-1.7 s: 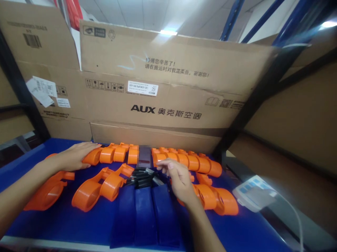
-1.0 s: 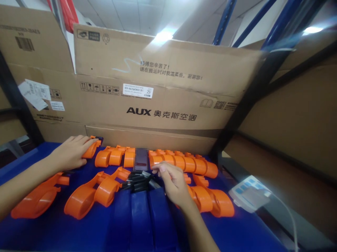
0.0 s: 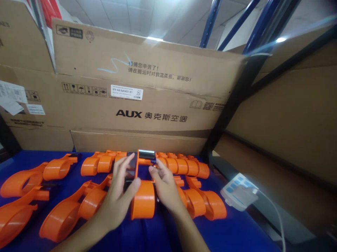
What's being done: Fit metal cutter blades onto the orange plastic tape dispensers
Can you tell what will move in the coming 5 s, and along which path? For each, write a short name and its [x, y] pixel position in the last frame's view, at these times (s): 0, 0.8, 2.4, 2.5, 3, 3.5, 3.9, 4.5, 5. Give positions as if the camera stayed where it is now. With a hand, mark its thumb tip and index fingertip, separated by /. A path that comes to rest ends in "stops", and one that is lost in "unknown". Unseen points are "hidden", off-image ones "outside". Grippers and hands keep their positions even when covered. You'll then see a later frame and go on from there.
orange tape dispenser: [143, 195] [133, 208] [116, 211] [117, 211] [123, 214] [133, 216] [132, 221] [131, 213] [132, 214]
blue plastic side clip: [154, 161] [143, 173] [129, 158] [132, 161] [138, 169] [141, 174] [143, 178] hidden hidden
black blade cover: [146, 154] [136, 166] [123, 161] [126, 162] [130, 166] [132, 173] [133, 175] [128, 170] [128, 172]
left hand: [137, 180]/[134, 157] [133, 172]/[132, 159] [118, 165]/[123, 159] [120, 165]/[123, 159] [126, 169]/[128, 163] [139, 176]/[137, 173] [139, 177]/[139, 174] [134, 170]/[134, 171] [134, 169]/[135, 170]
right hand: [150, 163]/[145, 155] [142, 179]/[137, 181] [152, 193]/[149, 193] [153, 192]/[150, 193] [146, 178]/[145, 170] [143, 180]/[141, 174] [144, 182]/[145, 186] [141, 180]/[137, 170] [144, 180]/[137, 167]

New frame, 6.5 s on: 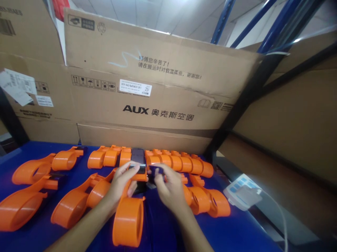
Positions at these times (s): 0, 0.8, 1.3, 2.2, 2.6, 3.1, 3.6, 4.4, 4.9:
orange tape dispenser: [128, 213] [134, 210] [135, 211] [135, 209] [135, 206] [136, 207] [133, 204] [134, 207] [135, 213]
blue plastic side clip: [157, 172] [151, 177] [154, 177] [159, 179] hidden hidden hidden hidden hidden
black blade cover: [138, 168] [136, 166] [137, 167] [142, 168] [156, 162] [153, 170] [144, 177] hidden hidden
metal cutter blade: hidden hidden hidden hidden [135, 162] [136, 162] [133, 160] [135, 162] [141, 167]
left hand: [140, 165]/[142, 170] [140, 165]/[139, 167] [141, 165]/[140, 167] [139, 163]/[140, 170] [136, 161]/[137, 169] [136, 162]/[138, 168] [134, 160]/[134, 167] [135, 163]/[137, 167] [141, 167]/[141, 164]
right hand: [157, 170]/[151, 167] [152, 176]/[149, 174] [153, 171]/[150, 171] [151, 172]/[146, 167] [163, 165]/[161, 161] [157, 168]/[155, 166] [147, 175]/[144, 173] [146, 179]/[143, 180] [150, 170]/[146, 164]

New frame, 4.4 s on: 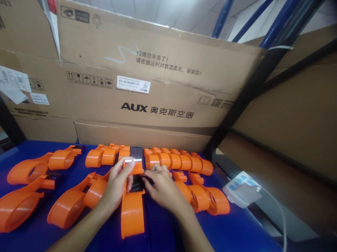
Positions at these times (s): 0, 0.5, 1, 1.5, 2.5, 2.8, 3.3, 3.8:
orange tape dispenser: [133, 206] [133, 212] [139, 208] [138, 207] [123, 195] [125, 197] [129, 208] [152, 192]
metal cutter blade: [134, 160] [140, 165] [147, 163] [148, 162] [150, 172] [150, 181] hidden hidden
left hand: [134, 161]/[136, 165] [140, 165]/[140, 162] [144, 170]/[143, 163] [143, 169]/[143, 161] [126, 156]/[125, 158] [128, 156]/[130, 156] [138, 163]/[140, 157] [149, 196]/[145, 156]
right hand: [145, 177]/[142, 178] [149, 168]/[145, 163] [152, 164]/[150, 163] [154, 164]/[153, 163] [155, 167]/[152, 170] [151, 170]/[150, 175] [151, 168]/[148, 162] [168, 157]/[165, 156]

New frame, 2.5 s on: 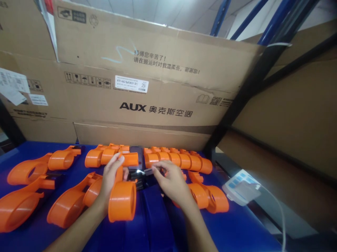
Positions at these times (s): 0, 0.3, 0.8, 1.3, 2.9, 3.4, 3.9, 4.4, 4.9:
orange tape dispenser: [122, 194] [124, 196] [128, 206] [150, 191] [78, 163] stops
orange tape dispenser: [62, 159] [62, 159] [62, 159] [62, 159] hidden [67, 147] [103, 147] [154, 181] [142, 194]
metal cutter blade: [149, 171] [149, 180] hidden hidden hidden hidden hidden hidden hidden
blue plastic side clip: hidden hidden hidden hidden hidden hidden [115, 131] [165, 156] [150, 163]
black blade cover: hidden hidden hidden hidden hidden [77, 133] [111, 117] [160, 148] [143, 155]
left hand: [125, 155]/[124, 157] [127, 156]/[129, 155] [137, 163]/[139, 156] [148, 194]/[144, 156] unknown
right hand: [154, 166]/[151, 169] [150, 169]/[149, 174] [150, 167]/[147, 161] [166, 155]/[164, 155] [168, 154]/[162, 159] [169, 155]/[162, 160] [165, 157]/[160, 156] [162, 157]/[161, 149] [149, 164]/[146, 155]

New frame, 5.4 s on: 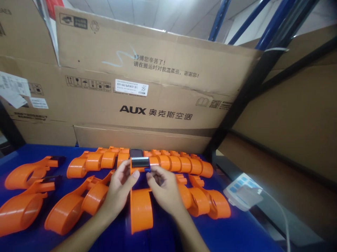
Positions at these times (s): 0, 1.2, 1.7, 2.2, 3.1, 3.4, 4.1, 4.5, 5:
orange tape dispenser: [141, 204] [137, 209] hidden hidden [139, 213] [139, 216] [133, 209] [137, 211] [135, 215]
blue plastic side clip: [148, 169] [143, 164] hidden hidden [146, 172] [146, 172] [140, 166] [142, 168] [144, 170]
black blade cover: [140, 162] [136, 162] hidden hidden [137, 168] [137, 170] [132, 166] [133, 167] [134, 169]
right hand: [147, 173]/[144, 171] [149, 174]/[148, 180] [149, 171]/[147, 169] [142, 186]/[137, 188] [147, 177]/[144, 160] [146, 177]/[143, 161] [146, 177]/[140, 163] [149, 176]/[142, 160] [149, 178]/[143, 161]

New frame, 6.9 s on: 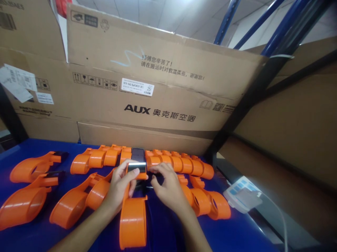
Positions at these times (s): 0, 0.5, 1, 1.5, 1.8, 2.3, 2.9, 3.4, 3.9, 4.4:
orange tape dispenser: [133, 215] [137, 215] [136, 212] [131, 204] [134, 209] [137, 217] [140, 221] [140, 221] [140, 220] [136, 215]
black blade cover: [137, 167] [140, 170] [141, 170] [146, 171] [141, 179] hidden hidden hidden hidden hidden
metal cutter blade: hidden hidden hidden [128, 158] [133, 161] [142, 169] [148, 174] [148, 174] [148, 174] [154, 169]
left hand: [140, 167]/[139, 167] [143, 169]/[142, 169] [143, 168]/[141, 168] [129, 160]/[131, 161] [134, 164]/[136, 165] [145, 172]/[145, 171] [151, 180]/[152, 176] [151, 180]/[152, 175] [150, 180]/[151, 176] [144, 172]/[144, 169]
right hand: [154, 175]/[150, 172] [153, 174]/[148, 168] [151, 174]/[147, 168] [152, 173]/[149, 167] [146, 180]/[142, 174] [156, 171]/[150, 165] [151, 175]/[149, 174] [151, 175]/[149, 173] [152, 175]/[148, 173] [157, 169]/[155, 169]

